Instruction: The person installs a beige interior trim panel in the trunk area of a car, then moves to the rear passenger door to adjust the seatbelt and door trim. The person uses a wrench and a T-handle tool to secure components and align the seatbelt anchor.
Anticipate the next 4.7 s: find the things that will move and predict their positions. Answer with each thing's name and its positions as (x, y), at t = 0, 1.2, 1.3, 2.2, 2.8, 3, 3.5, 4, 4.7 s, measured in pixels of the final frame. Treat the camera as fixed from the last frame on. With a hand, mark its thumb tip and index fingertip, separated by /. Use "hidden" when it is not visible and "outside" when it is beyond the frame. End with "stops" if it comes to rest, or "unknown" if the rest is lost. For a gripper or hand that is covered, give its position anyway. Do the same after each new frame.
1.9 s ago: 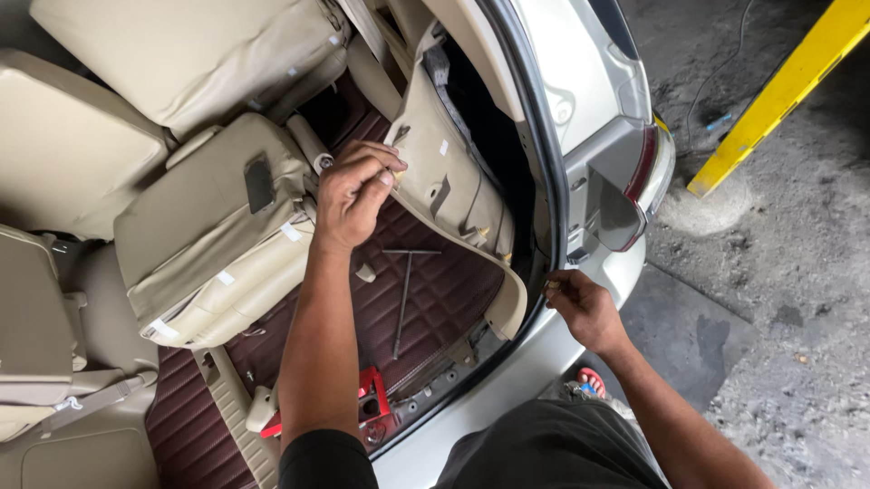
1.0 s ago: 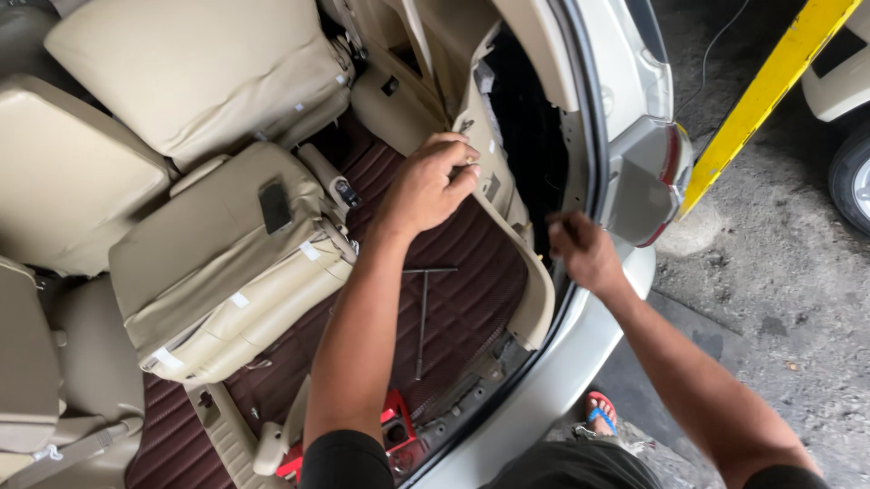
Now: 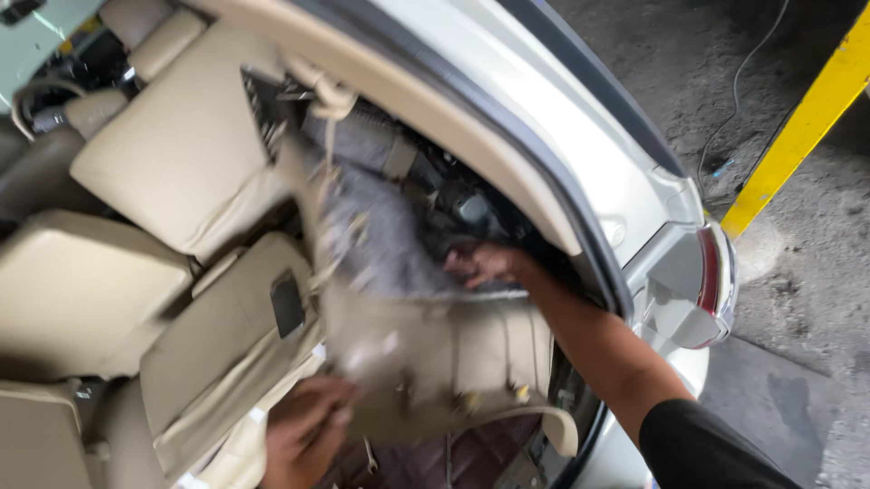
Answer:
beige interior trim panel: (408, 285) (390, 300) (386, 301) stops
left hand: (345, 405)/(349, 389) (305, 384)/(301, 375) (304, 389)/(302, 382) (306, 390)/(305, 383) (307, 392)/(306, 383) (309, 394)/(307, 383) stops
right hand: (457, 260)/(449, 256) (476, 251)/(477, 247) (505, 257)/(510, 253) (507, 252)/(506, 245) (507, 255)/(496, 241) (499, 238)/(495, 230) (502, 240)/(498, 236) (509, 247)/(495, 237) (509, 261)/(500, 242)

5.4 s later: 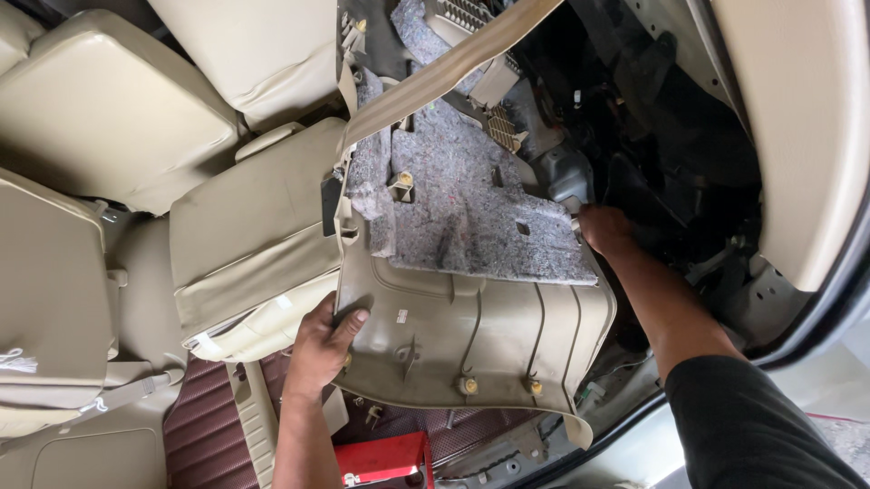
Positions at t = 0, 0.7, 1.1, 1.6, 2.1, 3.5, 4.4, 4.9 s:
beige interior trim panel: (458, 242) (499, 275) (513, 294) (552, 271) (602, 225) (627, 205) (605, 179) (602, 169)
left hand: (364, 312)/(359, 298) (478, 277)/(463, 268) (502, 266)/(478, 246) (555, 254)/(530, 241) (698, 227)/(691, 199) (729, 359)/(677, 276) (684, 333)/(652, 300) (687, 345)/(657, 319)
right hand: (585, 222)/(586, 218) (616, 406)/(614, 391) outside (612, 409)/(615, 401) (655, 400)/(651, 393) outside (570, 362)/(592, 355) (594, 304)/(617, 310)

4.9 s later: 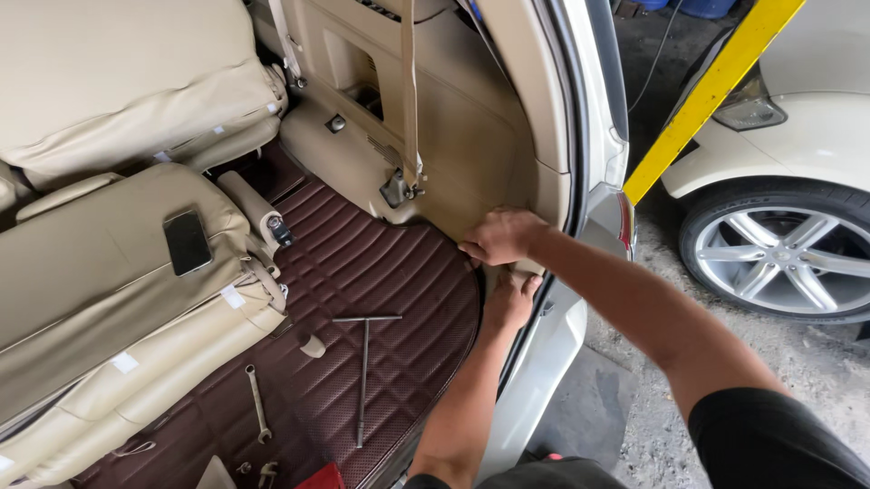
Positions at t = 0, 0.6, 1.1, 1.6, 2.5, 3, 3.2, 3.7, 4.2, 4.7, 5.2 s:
beige interior trim panel: (449, 156) (469, 164) (512, 202) (519, 211) (476, 165) (478, 175) (463, 166) (473, 154) (464, 146) (479, 165) (439, 133)
left hand: (534, 277)/(511, 271) (495, 386)/(480, 345) (482, 394)/(475, 361) (483, 403)/(476, 389) (479, 390)/(473, 359) (483, 335)/(476, 326) (491, 224)/(488, 216) outside outside outside/(344, 7) (471, 92)/(490, 100)
right hand: (469, 252)/(485, 255) (481, 280)/(496, 279) (454, 478)/(482, 476) (442, 371)/(454, 371) (560, 208)/(576, 210) (583, 190)/(609, 200) (579, 107)/(598, 90) (578, 94)/(569, 36) (584, 87)/(577, 38) (587, 95)/(574, 45) (578, 88)/(572, 45)

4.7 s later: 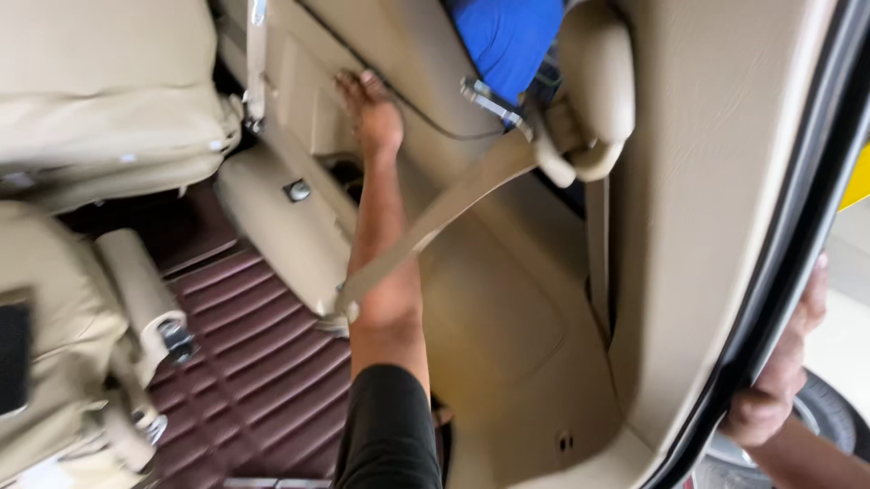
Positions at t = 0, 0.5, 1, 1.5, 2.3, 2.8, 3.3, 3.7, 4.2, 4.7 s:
beige interior trim panel: (476, 299) (460, 300) (469, 298) (468, 294) (485, 309) (456, 336) (275, 475) stops
left hand: (374, 74)/(347, 72) (523, 265)/(540, 271) (503, 206)/(527, 239) (582, 241)/(590, 243) outside/(493, 451) outside outside outside (703, 349)/(691, 331) (613, 296)/(598, 290)
right hand: (776, 401)/(745, 298) (781, 403)/(736, 293) (781, 407)/(755, 283) (761, 374)/(757, 285) unknown

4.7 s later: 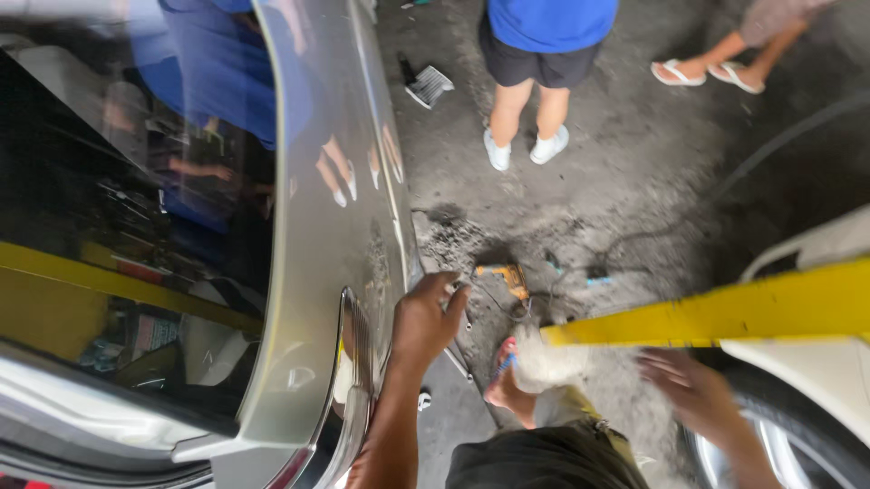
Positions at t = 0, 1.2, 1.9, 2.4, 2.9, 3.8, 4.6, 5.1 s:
silver rear passenger door: (370, 68) (370, 68) outside outside outside stops
left hand: (465, 290)/(455, 274) outside outside outside outside outside outside/(312, 7) (319, 9)/(311, 17)
right hand: (656, 375)/(648, 354) outside outside outside outside outside (324, 21)/(326, 27) (318, 21)/(318, 24)

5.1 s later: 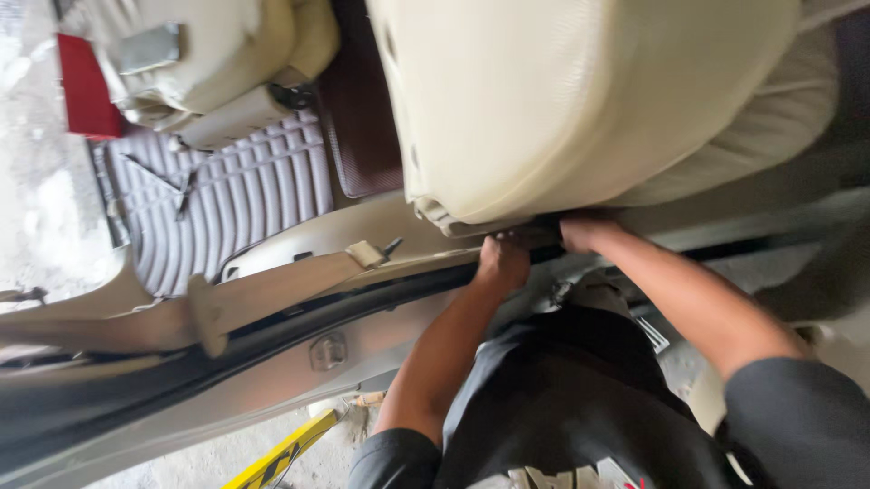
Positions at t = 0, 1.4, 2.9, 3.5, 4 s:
left hand: (519, 264)/(519, 247) (386, 294)/(373, 267) (312, 263)/(257, 291) (290, 317)/(288, 333) (317, 267)/(283, 291)

